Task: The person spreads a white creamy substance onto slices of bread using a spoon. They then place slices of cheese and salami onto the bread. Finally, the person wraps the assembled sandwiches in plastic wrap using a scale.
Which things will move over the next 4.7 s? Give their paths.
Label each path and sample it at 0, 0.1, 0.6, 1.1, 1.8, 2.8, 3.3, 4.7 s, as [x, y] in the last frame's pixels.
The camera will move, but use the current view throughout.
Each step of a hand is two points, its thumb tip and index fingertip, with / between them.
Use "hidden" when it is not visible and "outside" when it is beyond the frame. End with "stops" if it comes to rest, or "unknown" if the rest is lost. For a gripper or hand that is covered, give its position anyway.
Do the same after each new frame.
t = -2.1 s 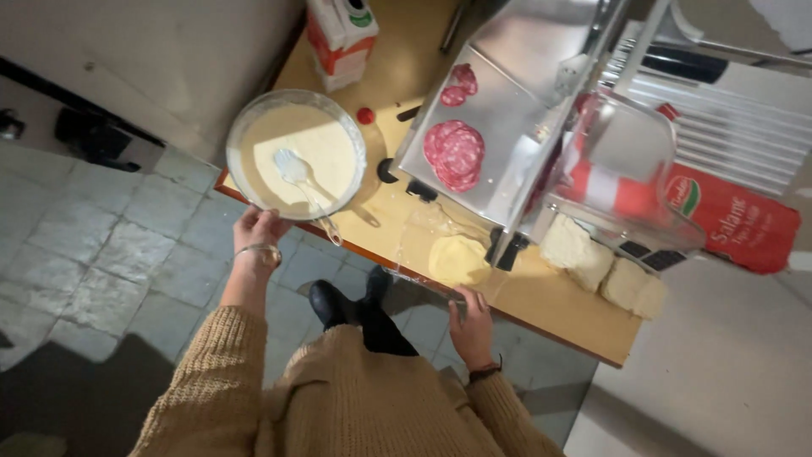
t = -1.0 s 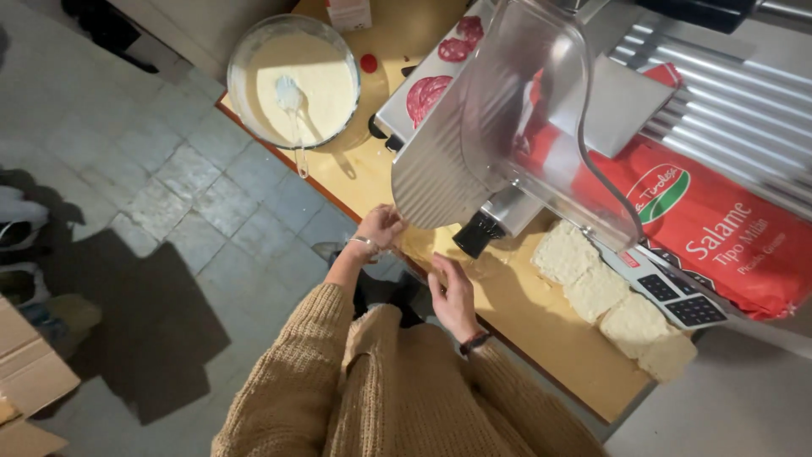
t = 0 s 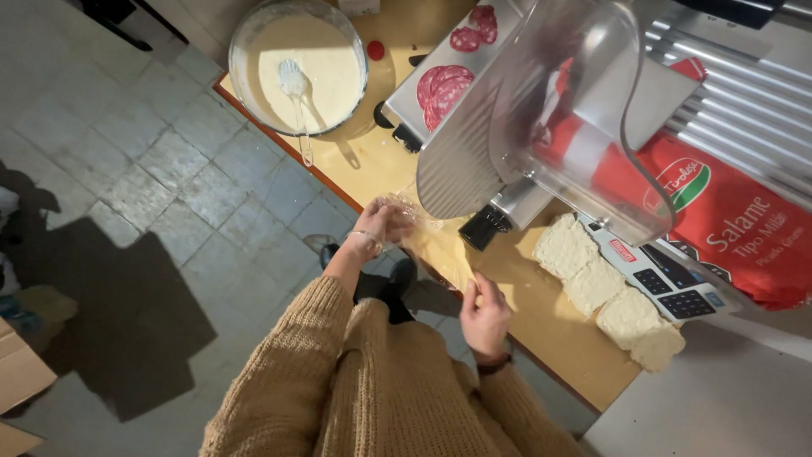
clear plastic wrap: [421, 234] [422, 235] [433, 240] [407, 209] [392, 198] stops
stack of cheese slices: [450, 258] [466, 273] [489, 303] [430, 237] [439, 243] [428, 242] [421, 221] [405, 225]
yellow cheese slice: hidden hidden hidden hidden hidden [382, 201] [380, 210] [584, 303]
left hand: [393, 207]/[402, 208] [393, 201]/[398, 205] [387, 183]/[390, 194] [400, 196]/[394, 187] [440, 256]/[436, 238] [369, 182]/[371, 182] [364, 187]/[367, 186] [601, 288]/[591, 269]
right hand: [473, 281]/[475, 273] [485, 291]/[486, 285] [502, 319]/[502, 310] [449, 260]/[451, 254] [449, 253]/[443, 251] [453, 251]/[449, 247] [437, 267]/[441, 259] [638, 302]/[646, 305]

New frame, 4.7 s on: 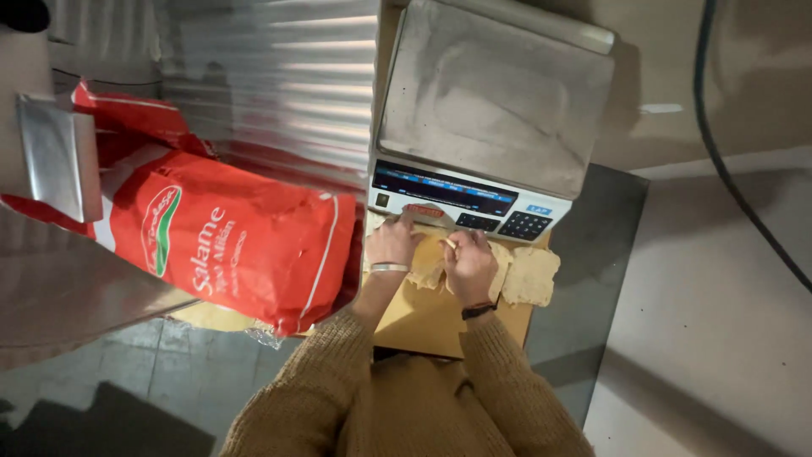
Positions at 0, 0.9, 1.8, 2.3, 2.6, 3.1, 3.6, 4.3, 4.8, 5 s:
yellow cheese slice: [428, 258] [411, 229] stops
yellow cheese slice: hidden hidden hidden [218, 303] [213, 292] [58, 320] [231, 369] [427, 253] [414, 252] [414, 252]
left hand: [425, 237]/[406, 225] [182, 333]/[177, 331] [227, 310]/[204, 301] [219, 302]/[212, 301] [200, 291]/[199, 284] [9, 321]/[22, 316] [235, 405]/[214, 349] [419, 251]/[405, 225] [401, 280]/[392, 260] [316, 321]/[311, 314]
right hand: [443, 241]/[451, 239] [267, 350]/[264, 344] [245, 287]/[251, 285] [225, 296]/[228, 291] [223, 304]/[221, 291] [213, 325]/[210, 305] [257, 383]/[248, 362] [437, 264]/[447, 254] [410, 275]/[416, 274] [353, 304]/[360, 300]

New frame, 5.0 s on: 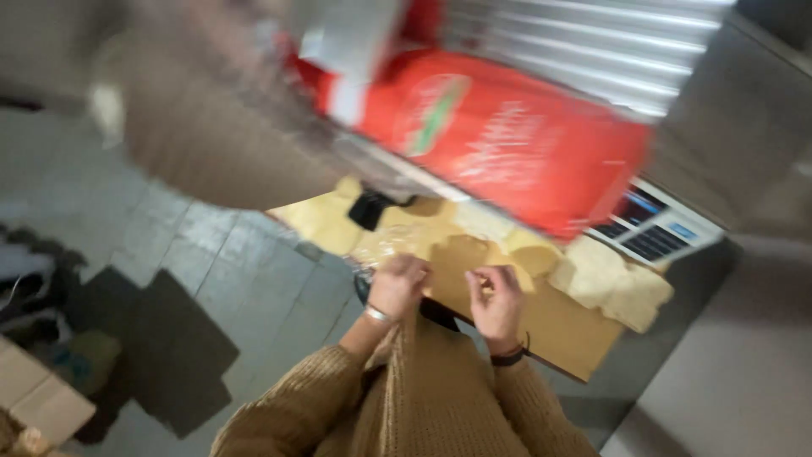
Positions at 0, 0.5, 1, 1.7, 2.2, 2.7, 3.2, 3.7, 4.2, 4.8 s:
left hand: [427, 277]/[426, 269] [354, 252]/[337, 224] [350, 247]/[341, 230] [344, 247]/[343, 239] [348, 247]/[343, 239] [347, 251]/[348, 240] [346, 248]/[349, 238] [347, 243]/[346, 231] [346, 244]/[339, 233] [346, 233]/[339, 229]
right hand: [472, 273]/[479, 272] [367, 237]/[371, 226] [371, 236]/[378, 227] [363, 233]/[369, 226] [369, 227]/[373, 223] [363, 226]/[370, 222] [363, 228]/[369, 220] [358, 228]/[361, 218] [352, 227]/[356, 224] [349, 226]/[345, 224]

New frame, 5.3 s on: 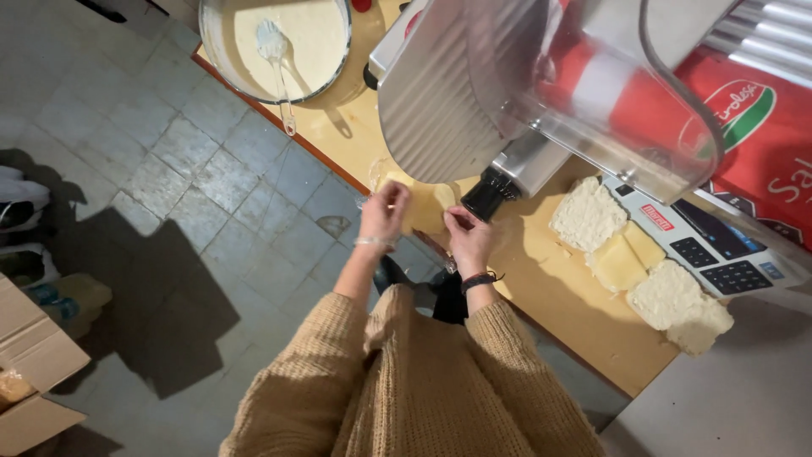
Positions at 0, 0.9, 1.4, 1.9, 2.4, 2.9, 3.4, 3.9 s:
yellow cheese slice: [422, 209] [409, 279] [565, 363] [650, 379] [692, 328] [710, 324] stops
left hand: [409, 197]/[408, 195] [404, 229]/[413, 233] [546, 378]/[557, 358] [638, 366]/[642, 353] [675, 316]/[681, 294] [649, 339]/[646, 328] [416, 241]/[416, 235] [411, 229]/[416, 209]
right hand: [447, 214]/[449, 211] [465, 270]/[458, 246] [573, 374]/[573, 366] [670, 390]/[673, 384] [709, 334]/[719, 339] [720, 350]/[725, 353] [444, 246]/[445, 239] [438, 217]/[448, 220]

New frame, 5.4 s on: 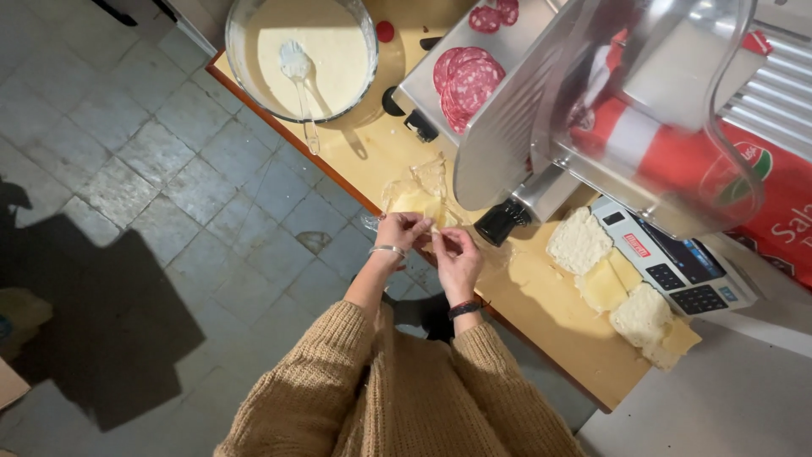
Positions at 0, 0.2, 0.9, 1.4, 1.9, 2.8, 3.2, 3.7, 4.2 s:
yellow cheese slice: [434, 216] [434, 216] [438, 219] [415, 211] [388, 198] [640, 394] [663, 373] [648, 338] [648, 338]
left hand: [429, 220]/[430, 223] [431, 222]/[430, 225] [443, 238]/[433, 228] [407, 213]/[408, 212] [383, 187]/[385, 183] [610, 383]/[608, 379] [631, 353]/[629, 335] [652, 356]/[653, 328] [634, 389]/[616, 378]
right hand: [435, 234]/[442, 231] [439, 236]/[440, 235] [448, 238]/[447, 234] [453, 237]/[455, 234] [435, 251]/[436, 243] [644, 400]/[642, 392] [676, 376]/[685, 372] [686, 377]/[689, 375] [620, 355]/[618, 354]

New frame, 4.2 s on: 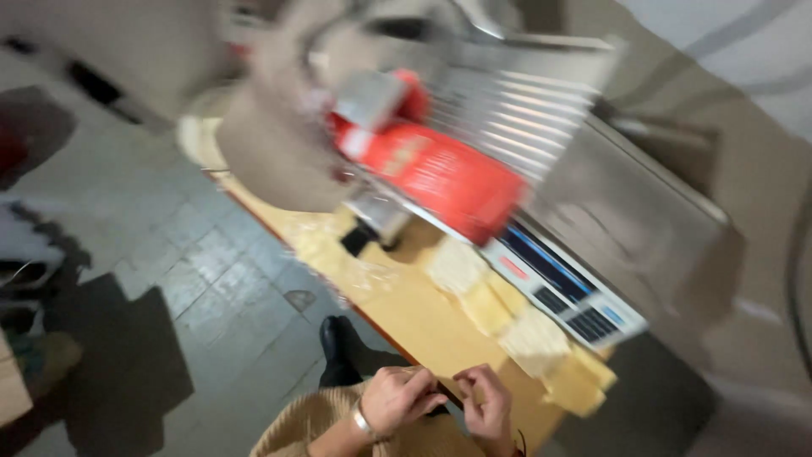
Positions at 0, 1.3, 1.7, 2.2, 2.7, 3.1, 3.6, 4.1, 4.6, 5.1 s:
stack of salami slices: hidden [330, 118] [303, 113] [182, 220] [289, 311] [386, 367] [394, 374] [413, 368] [428, 370] [405, 354]
round salami slice: hidden hidden hidden hidden hidden [423, 383] [489, 310] [497, 306] stops
round salami slice: hidden hidden hidden hidden hidden hidden hidden hidden [442, 366] [499, 323]
left hand: [445, 402]/[427, 389] [341, 141]/[332, 131] [315, 138]/[308, 124] [214, 238]/[234, 222] [314, 328]/[332, 306] [370, 355]/[400, 346] [378, 361]/[391, 351] [397, 339]/[417, 347] [418, 340]/[440, 355] [385, 325]/[402, 330]
right hand: [463, 377]/[461, 377] [302, 275]/[304, 275] [292, 269]/[296, 267] [219, 222]/[226, 201] [330, 319]/[337, 309] [448, 389]/[456, 382] [492, 305]/[499, 299] [452, 358]/[455, 345] [450, 383]/[455, 388] [505, 319]/[508, 311]

